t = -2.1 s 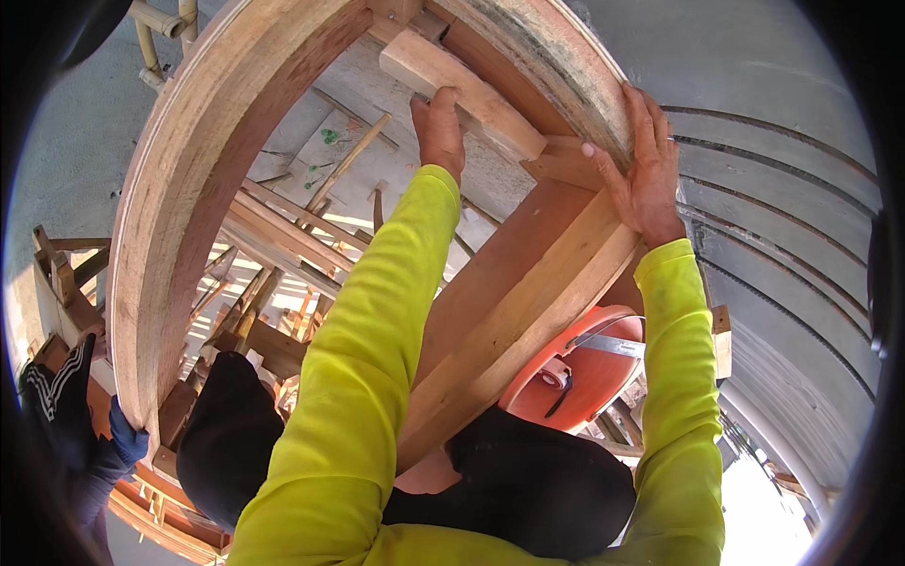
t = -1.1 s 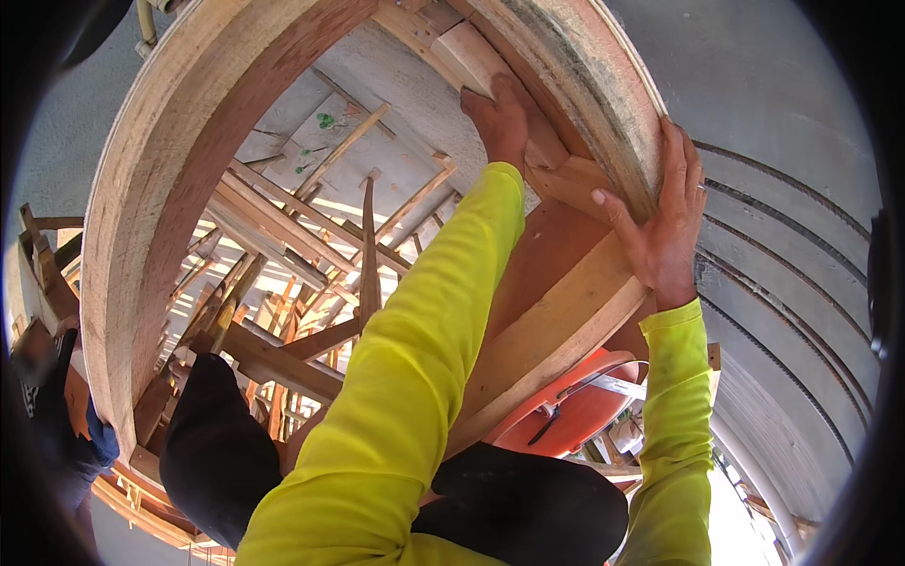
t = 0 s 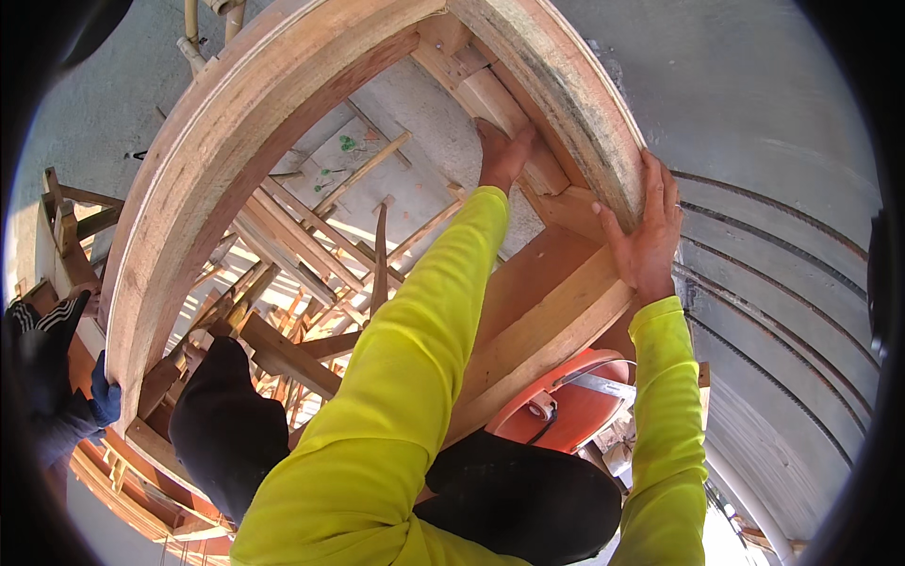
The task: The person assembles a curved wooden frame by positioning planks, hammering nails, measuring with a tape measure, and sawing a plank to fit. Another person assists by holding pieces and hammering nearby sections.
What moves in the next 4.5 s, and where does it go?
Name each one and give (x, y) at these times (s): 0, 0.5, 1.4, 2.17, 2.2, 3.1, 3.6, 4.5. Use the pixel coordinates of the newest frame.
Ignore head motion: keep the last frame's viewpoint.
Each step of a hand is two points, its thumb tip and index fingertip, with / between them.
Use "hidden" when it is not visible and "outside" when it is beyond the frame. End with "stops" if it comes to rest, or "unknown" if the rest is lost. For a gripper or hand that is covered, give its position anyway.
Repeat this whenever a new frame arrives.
handful of nails: hidden hidden hidden hidden hidden hidden (562, 326) (366, 354)
left hand: (526, 123)/(470, 117) (465, 216)/(454, 205) (347, 413)/(346, 374) (313, 397)/(306, 361) (313, 397)/(307, 360) (309, 389)/(304, 354) (316, 395)/(313, 356) (376, 359)/(382, 362)
right hand: (599, 206)/(645, 149) (602, 190)/(640, 138) (547, 402)/(551, 395) (539, 335)/(538, 330) (538, 338)/(536, 333) (546, 316)/(543, 301) (561, 329)/(563, 314) (603, 399)/(625, 386)

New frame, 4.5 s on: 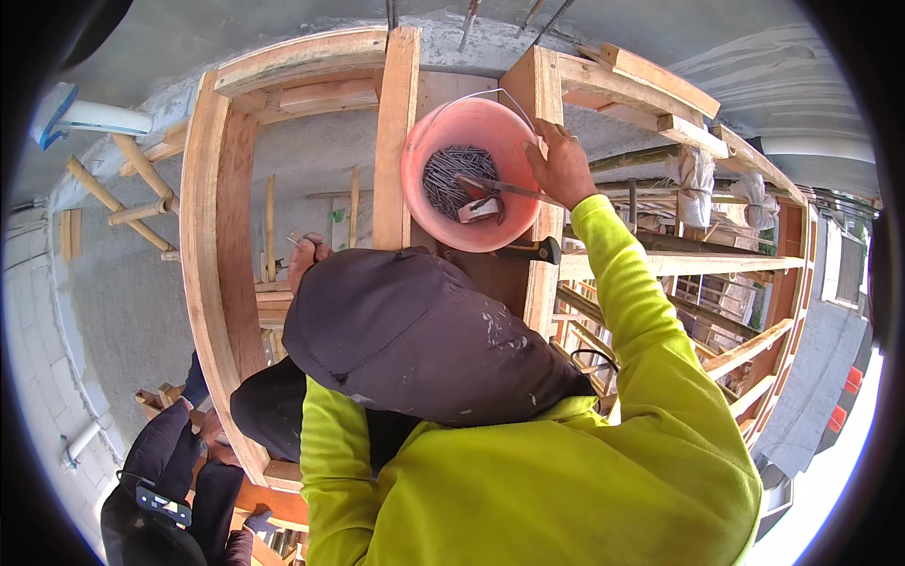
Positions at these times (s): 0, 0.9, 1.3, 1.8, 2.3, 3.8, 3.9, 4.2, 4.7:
orange bucket of nails: (474, 174) (458, 100) (177, 403) outside outside (431, 539) stops
red claw hammer: (526, 252) (526, 252) hidden hidden hidden (488, 50) (472, 38) (350, 19) (346, 45)
handful of nails: (296, 241) hidden hidden hidden outside (345, 270) (351, 262) (376, 275) (378, 265)
left hand: (302, 238)/(313, 241) outside/(424, 27) unknown
right hand: (525, 143)/(534, 119) outside (493, 245)/(491, 226) (500, 185)/(492, 168) (483, 160)/(473, 144) (516, 120)/(512, 104) (480, 84)/(477, 67) (347, 33)/(340, 19) (354, 55)/(340, 38)

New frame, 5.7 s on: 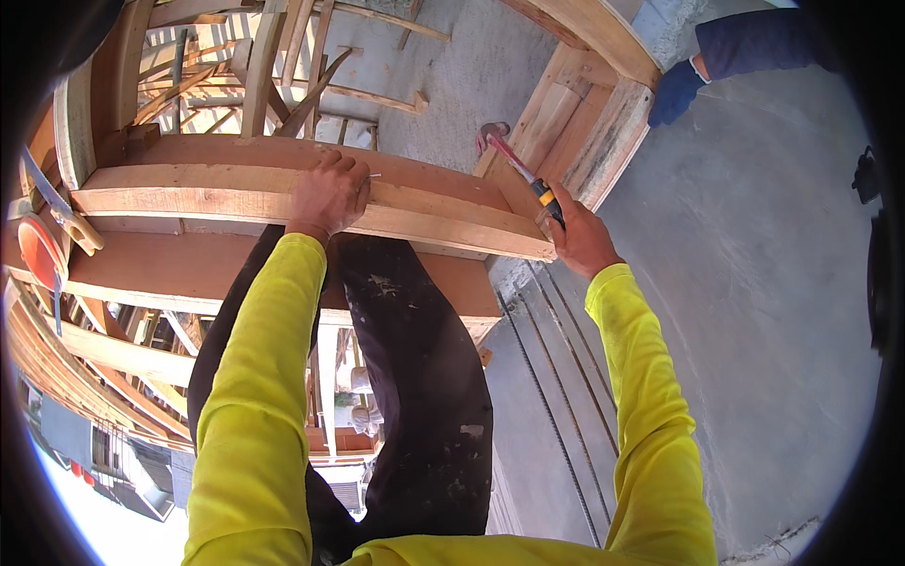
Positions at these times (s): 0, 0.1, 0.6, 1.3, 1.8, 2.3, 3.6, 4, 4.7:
red claw hammer: (523, 173) (516, 168) (546, 115) (537, 125) (538, 129) (567, 138) (581, 144) (588, 145) (548, 209)
handful of nails: (372, 175) (373, 174) (379, 173) (377, 169) (410, 126) (489, 150) (508, 134) (513, 126) (458, 132)
left hand: (363, 179)/(357, 179) (365, 181)/(360, 181) (368, 176)/(361, 175) (368, 178)/(361, 175) (417, 131)/(422, 129) (494, 145)/(500, 141) (513, 132)/(515, 129) (518, 125)/(520, 124) (458, 135)/(456, 132)
right hand: (551, 217)/(552, 179) (547, 206)/(540, 171) (573, 133)/(564, 117) (568, 147)/(558, 130) (574, 158)/(570, 134) (596, 187)/(595, 158) (595, 199)/(597, 170) (598, 201)/(602, 171) (543, 262)/(546, 242)

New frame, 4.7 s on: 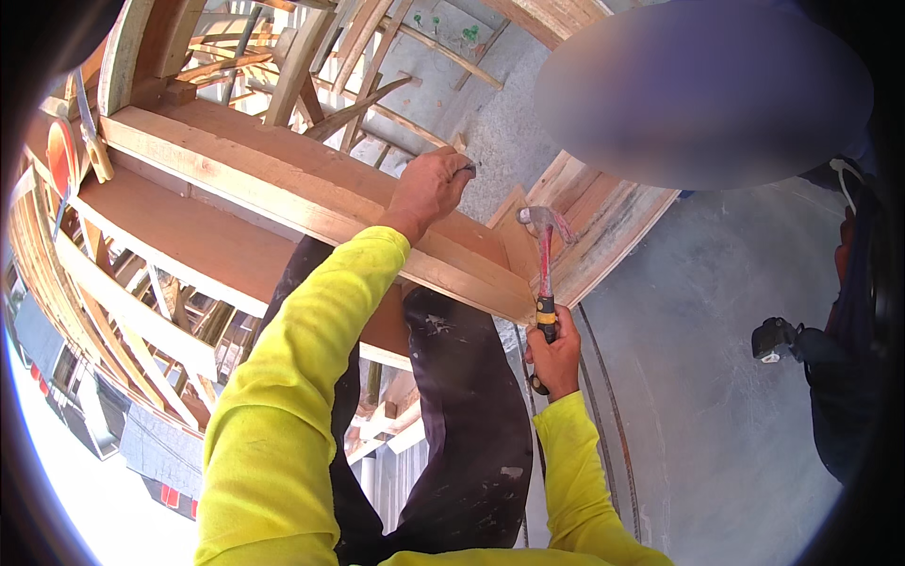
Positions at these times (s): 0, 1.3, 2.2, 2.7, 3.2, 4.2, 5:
red claw hammer: (546, 272) (466, 220) (465, 214) (466, 220) (476, 222) (501, 252) (524, 304)
handful of nails: (467, 168) (305, 139) (302, 132) (318, 144) (360, 150) (462, 173) (531, 211)
left hand: (466, 172)/(465, 169) (313, 141)/(307, 142) (313, 137)/(307, 144) (327, 154)/(320, 158) (398, 183)/(402, 189) (453, 181)/(457, 193) (531, 214)/(536, 214)
right hand: (527, 328)/(536, 307) (447, 260)/(465, 249) (441, 263)/(459, 255) (449, 269)/(466, 260) (452, 273)/(468, 261) (448, 235)/(459, 243) (479, 329)/(509, 330)

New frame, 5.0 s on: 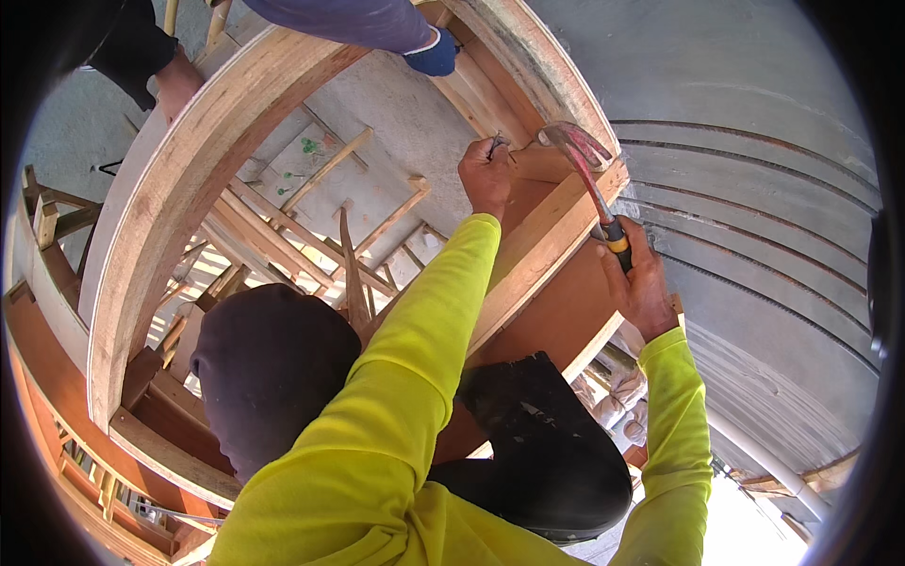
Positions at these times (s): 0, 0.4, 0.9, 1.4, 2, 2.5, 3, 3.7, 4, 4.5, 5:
red claw hammer: (593, 191) (586, 173) (555, 142) (543, 124) (541, 121) (536, 112) (534, 103) (539, 130) (533, 121) (533, 121) (531, 95)
handful of nails: (496, 144) (503, 120) (504, 121) (508, 123) (506, 121) (504, 125) (504, 125) (488, 131) hidden hidden hidden
left hand: (500, 145)/(501, 140) (507, 122)/(508, 119) (510, 123)/(512, 122) (510, 125)/(511, 124) (508, 124)/(512, 127) (508, 128)/(511, 127) (509, 128)/(512, 125) (496, 127)/(499, 125) (487, 97)/(461, 109) (487, 97)/(470, 111) (484, 102)/(469, 114)
right hand: (602, 251)/(614, 218) (602, 227)/(605, 182) (586, 194)/(579, 146) (581, 175)/(565, 134) (576, 174)/(559, 133) (574, 170)/(558, 128) (574, 170)/(556, 125) (580, 194)/(567, 144) (577, 187)/(562, 138) (578, 184)/(561, 137) (571, 168)/(558, 118)

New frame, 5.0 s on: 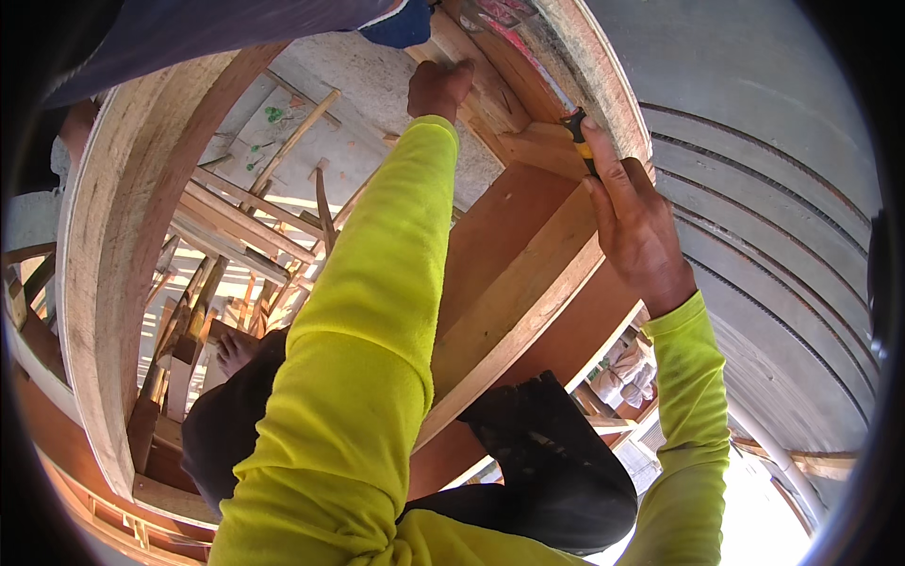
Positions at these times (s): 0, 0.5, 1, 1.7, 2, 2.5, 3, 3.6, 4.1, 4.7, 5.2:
red claw hammer: (546, 78) (543, 107) (532, 65) (525, 53) (528, 82) (526, 67) (538, 97) (515, 61) (528, 104) (516, 82) (519, 69)
right hand: (595, 180)/(585, 117) (584, 186)/(568, 125) (587, 177)/(577, 110) (577, 174)/(569, 104) (571, 186)/(560, 125) (574, 179)/(561, 120) (592, 186)/(567, 127) (582, 179)/(556, 111) (581, 192)/(557, 127) (592, 196)/(559, 130) (590, 183)/(561, 116)

